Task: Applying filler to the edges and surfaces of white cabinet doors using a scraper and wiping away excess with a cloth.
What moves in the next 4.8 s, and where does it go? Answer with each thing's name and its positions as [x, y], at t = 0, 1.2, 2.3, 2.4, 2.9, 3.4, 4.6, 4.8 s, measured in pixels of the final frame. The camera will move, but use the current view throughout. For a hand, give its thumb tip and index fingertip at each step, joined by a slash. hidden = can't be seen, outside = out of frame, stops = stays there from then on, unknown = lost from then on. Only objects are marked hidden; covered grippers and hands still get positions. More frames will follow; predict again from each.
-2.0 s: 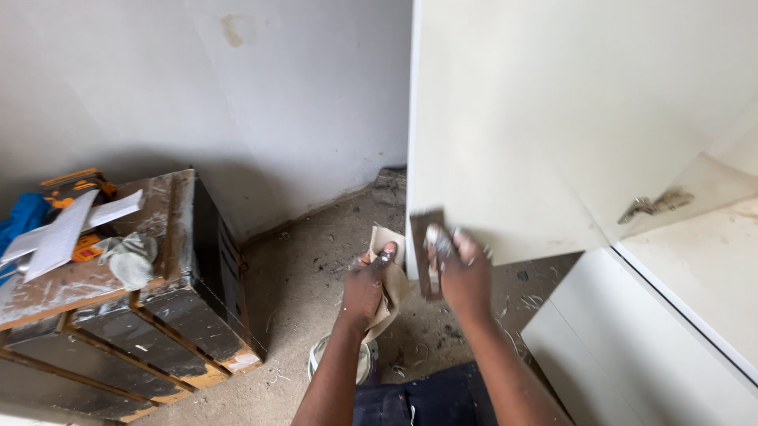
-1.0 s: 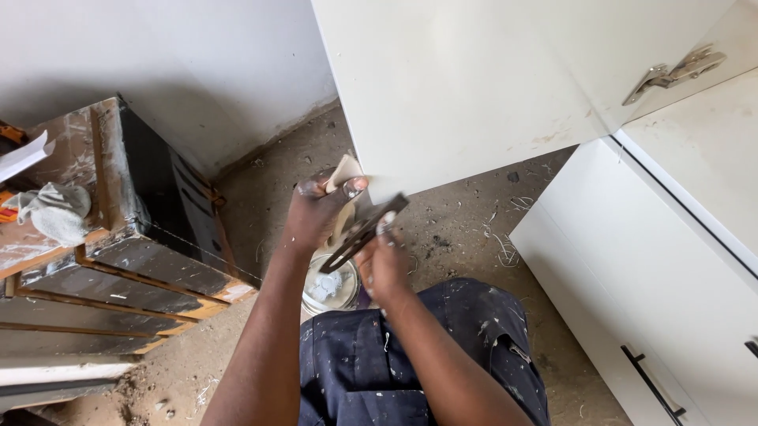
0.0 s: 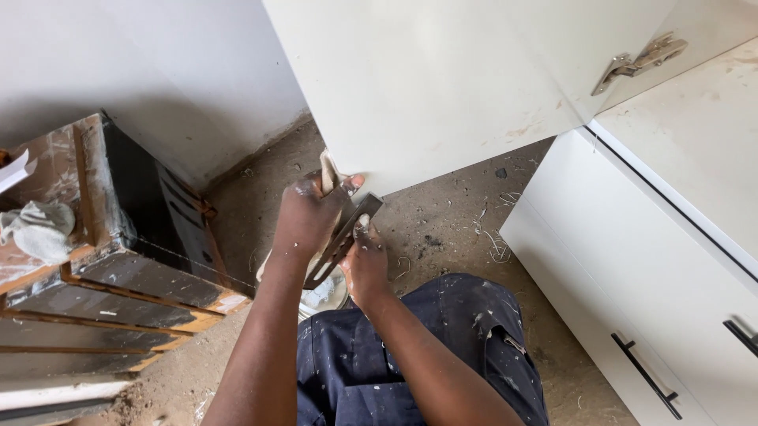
flat slotted metal scraper blade: [342, 241] [492, 184] [468, 220] [465, 216] [493, 213] [644, 217] [624, 143] [616, 136]
beige wiping cloth: [328, 180] [403, 255] [441, 290] [441, 286] [470, 281] [570, 294] [533, 267] [532, 265]
left hand: [356, 184]/[337, 208] [389, 222]/[372, 227] [455, 253]/[453, 260] [455, 248]/[444, 244] [480, 239]/[475, 245] [608, 270]/[594, 279] [624, 261]/[635, 211] [626, 263]/[637, 199]
right hand: [344, 254]/[355, 225] [518, 168]/[501, 175] [564, 138]/[562, 127] [558, 152]/[553, 134] [543, 160]/[559, 142] [629, 240]/[660, 203] [634, 159]/[646, 147] [624, 151]/[634, 140]

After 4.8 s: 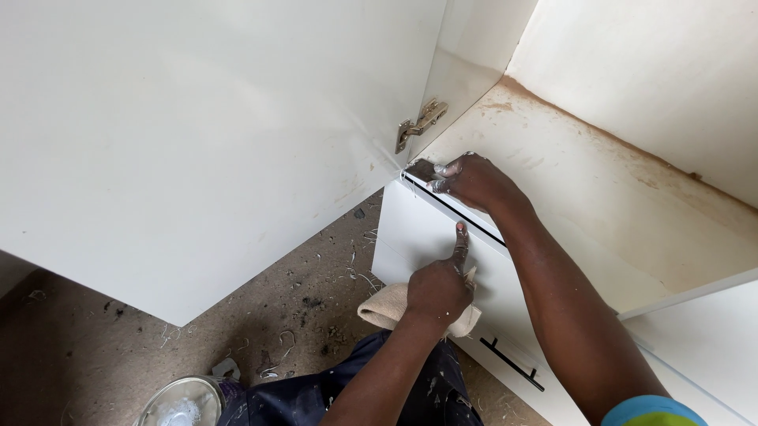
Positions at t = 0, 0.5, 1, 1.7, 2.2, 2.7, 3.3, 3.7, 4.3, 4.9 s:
flat slotted metal scraper blade: [429, 175] [429, 171] [448, 212] [421, 252] [408, 260] [407, 273] [374, 276] [373, 267] [257, 328] [32, 302]
beige wiping cloth: [400, 308] [401, 311] [463, 311] [456, 321] [447, 318] [442, 324] [420, 340] [410, 356] [389, 152] [247, 229]
left hand: [469, 281]/[459, 224] [471, 282]/[461, 225] [461, 241]/[468, 254] [433, 260]/[437, 265] [422, 259]/[424, 272] [419, 273]/[410, 287] [402, 285]/[405, 295] [387, 279]/[384, 298] [268, 326]/[279, 323] [86, 300]/[90, 279]
right hand: [437, 188]/[443, 176] [438, 188]/[440, 175] [449, 209]/[449, 197] [427, 170]/[424, 163] [440, 156]/[434, 155] [435, 165]/[427, 149] [390, 257]/[374, 236] [426, 346]/[413, 336] [389, 175]/[391, 150] [244, 259]/[267, 229]

